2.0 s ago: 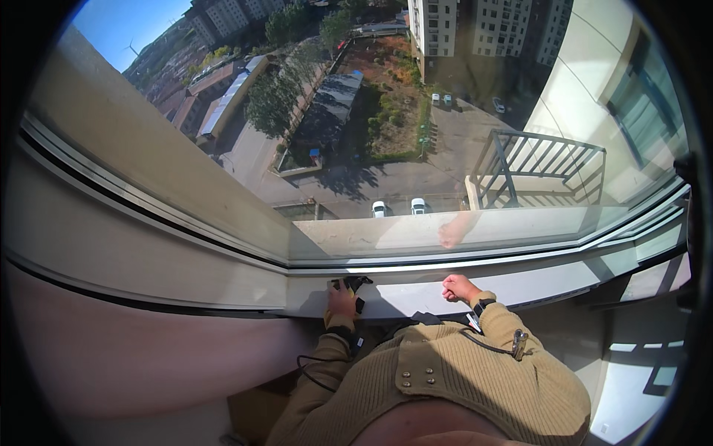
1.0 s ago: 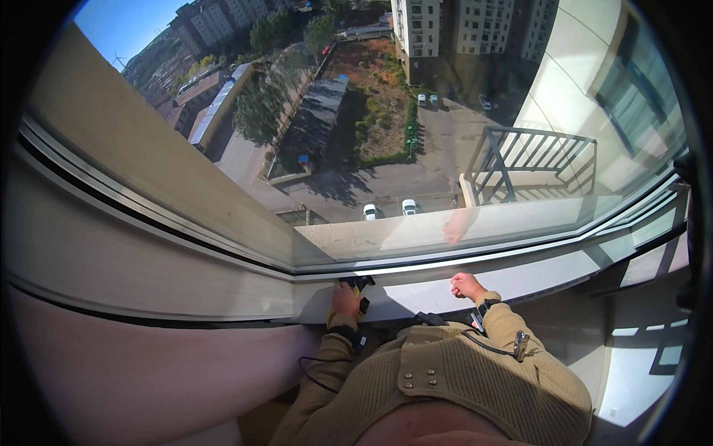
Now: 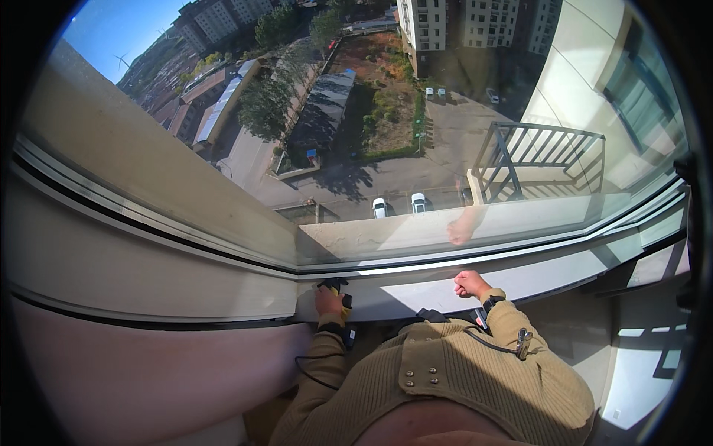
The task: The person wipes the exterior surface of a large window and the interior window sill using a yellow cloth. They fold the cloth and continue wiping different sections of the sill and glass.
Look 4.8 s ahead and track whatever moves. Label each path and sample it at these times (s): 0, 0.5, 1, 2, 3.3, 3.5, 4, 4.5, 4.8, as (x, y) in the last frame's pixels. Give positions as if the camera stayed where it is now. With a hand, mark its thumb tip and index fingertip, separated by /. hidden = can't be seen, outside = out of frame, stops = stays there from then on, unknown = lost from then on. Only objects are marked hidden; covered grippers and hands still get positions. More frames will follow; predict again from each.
yellow and black cloth: (335, 293) (359, 295) (324, 297) (323, 298) (322, 303) (331, 296) (391, 291) (317, 304) (314, 301)
left hand: (342, 294)/(324, 290) (366, 302)/(349, 292) (332, 302)/(313, 299) (331, 303)/(313, 298) (331, 308)/(314, 303) (340, 301)/(323, 297) (397, 299)/(385, 288) (325, 308)/(308, 306) (322, 306)/(306, 305)

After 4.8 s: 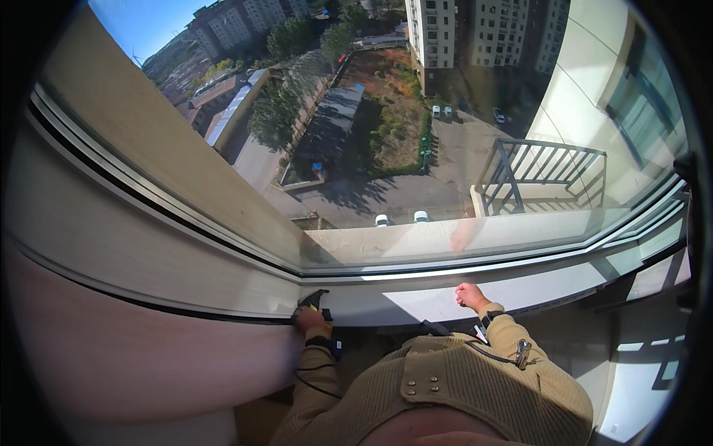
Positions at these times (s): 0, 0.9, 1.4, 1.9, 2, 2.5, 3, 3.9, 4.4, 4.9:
yellow and black cloth: (315, 307) (389, 300) (317, 301) (385, 302) (369, 298) (326, 298) (392, 302) (395, 299) (322, 303) (335, 299)
left hand: (323, 311)/(307, 310) (390, 307)/(382, 288) (325, 305)/(307, 299) (386, 309)/(381, 290) (371, 306)/(362, 288) (333, 301)/(319, 294) (393, 309)/(387, 293) (397, 305)/(389, 290) (330, 306)/(314, 300) (341, 304)/(323, 295)

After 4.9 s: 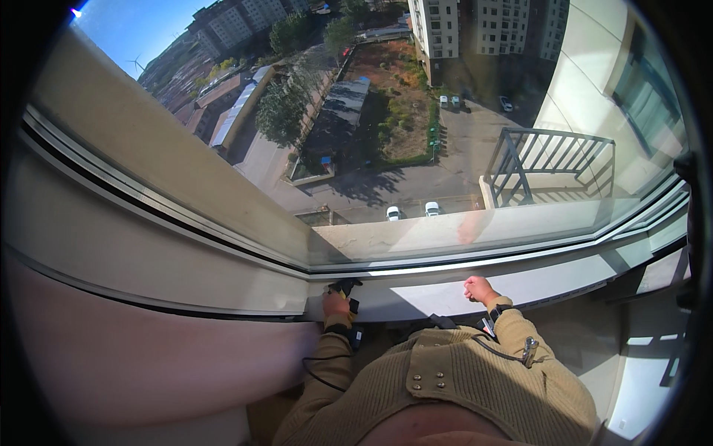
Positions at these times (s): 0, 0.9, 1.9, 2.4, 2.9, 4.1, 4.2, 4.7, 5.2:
yellow and black cloth: (344, 294) (334, 301) (346, 295) (332, 293) (378, 300) (354, 290) (363, 291) (405, 289) (446, 286)
left hand: (351, 300)/(333, 291) (341, 306)/(324, 302) (350, 300)/(334, 290) (338, 298)/(323, 290) (381, 306)/(381, 289) (356, 293)/(341, 286) (366, 295)/(351, 286) (406, 291)/(397, 286) (451, 291)/(443, 286)

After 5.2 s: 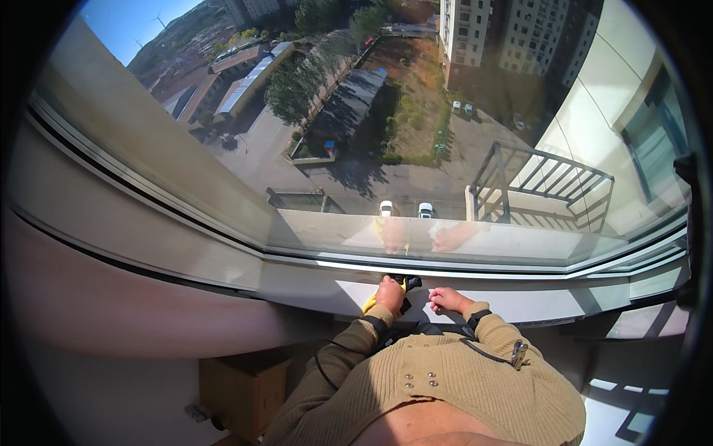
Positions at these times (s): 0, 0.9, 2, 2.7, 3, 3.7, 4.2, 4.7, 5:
yellow and black cloth: (398, 289) (377, 292) (406, 300) (365, 290) (374, 290) (485, 302) (446, 299) (394, 296) (421, 299)
left hand: (402, 295)/(395, 289) (378, 295)/(368, 282) (322, 313)/(301, 294) (319, 315)/(302, 293) (322, 314)/(306, 298) (328, 312)/(306, 297) (331, 310)/(310, 300) (331, 311)/(309, 298) (326, 313)/(305, 299)
right hand: (431, 299)/(429, 301) (432, 301)/(432, 303) (396, 299)/(402, 285) (347, 304)/(343, 295) (370, 303)/(361, 290) (484, 307)/(482, 294) (439, 301)/(438, 292) (389, 300)/(383, 297) (422, 300)/(415, 295)

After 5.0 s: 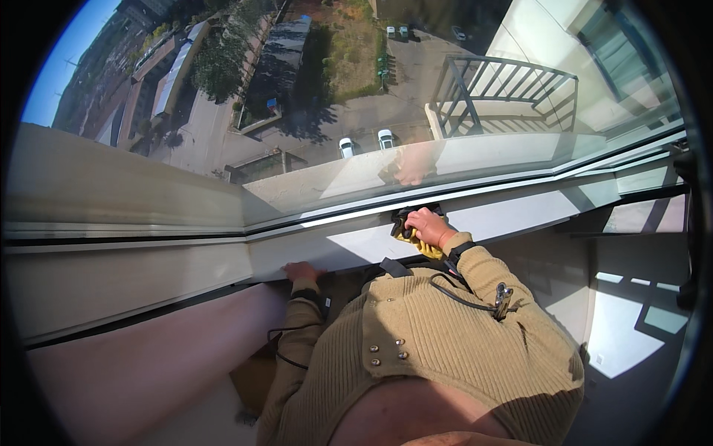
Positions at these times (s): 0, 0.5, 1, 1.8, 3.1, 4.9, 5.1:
yellow and black cloth: (417, 230) (512, 213) (493, 215) (398, 234) (441, 222) (423, 223) (381, 231)
right hand: (417, 230)/(410, 228) (515, 214)/(523, 197) (490, 213)/(498, 200) (399, 240)/(388, 227) (435, 223)/(429, 217) (420, 223)/(416, 217) (379, 236)/(372, 232)

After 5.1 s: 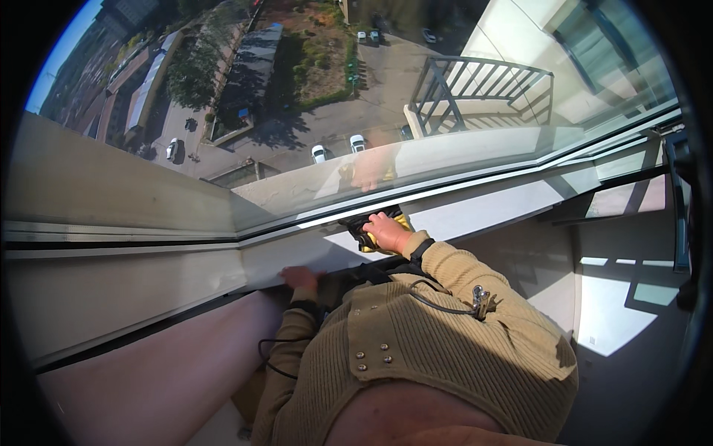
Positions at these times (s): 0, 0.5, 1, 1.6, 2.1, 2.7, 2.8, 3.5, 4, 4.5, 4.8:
yellow and black cloth: (377, 229) (393, 226) (477, 209) (484, 205) (434, 216) (375, 233) (379, 232) (468, 211) (458, 211) (395, 228) (421, 223)
right hand: (375, 234)/(368, 231) (396, 227)/(384, 221) (479, 207)/(476, 194) (483, 205)/(483, 192) (432, 219)/(425, 207) (378, 236)/(365, 230) (382, 235)/(369, 229) (472, 213)/(466, 199) (458, 213)/(454, 199) (401, 233)/(387, 226) (425, 225)/(411, 217)

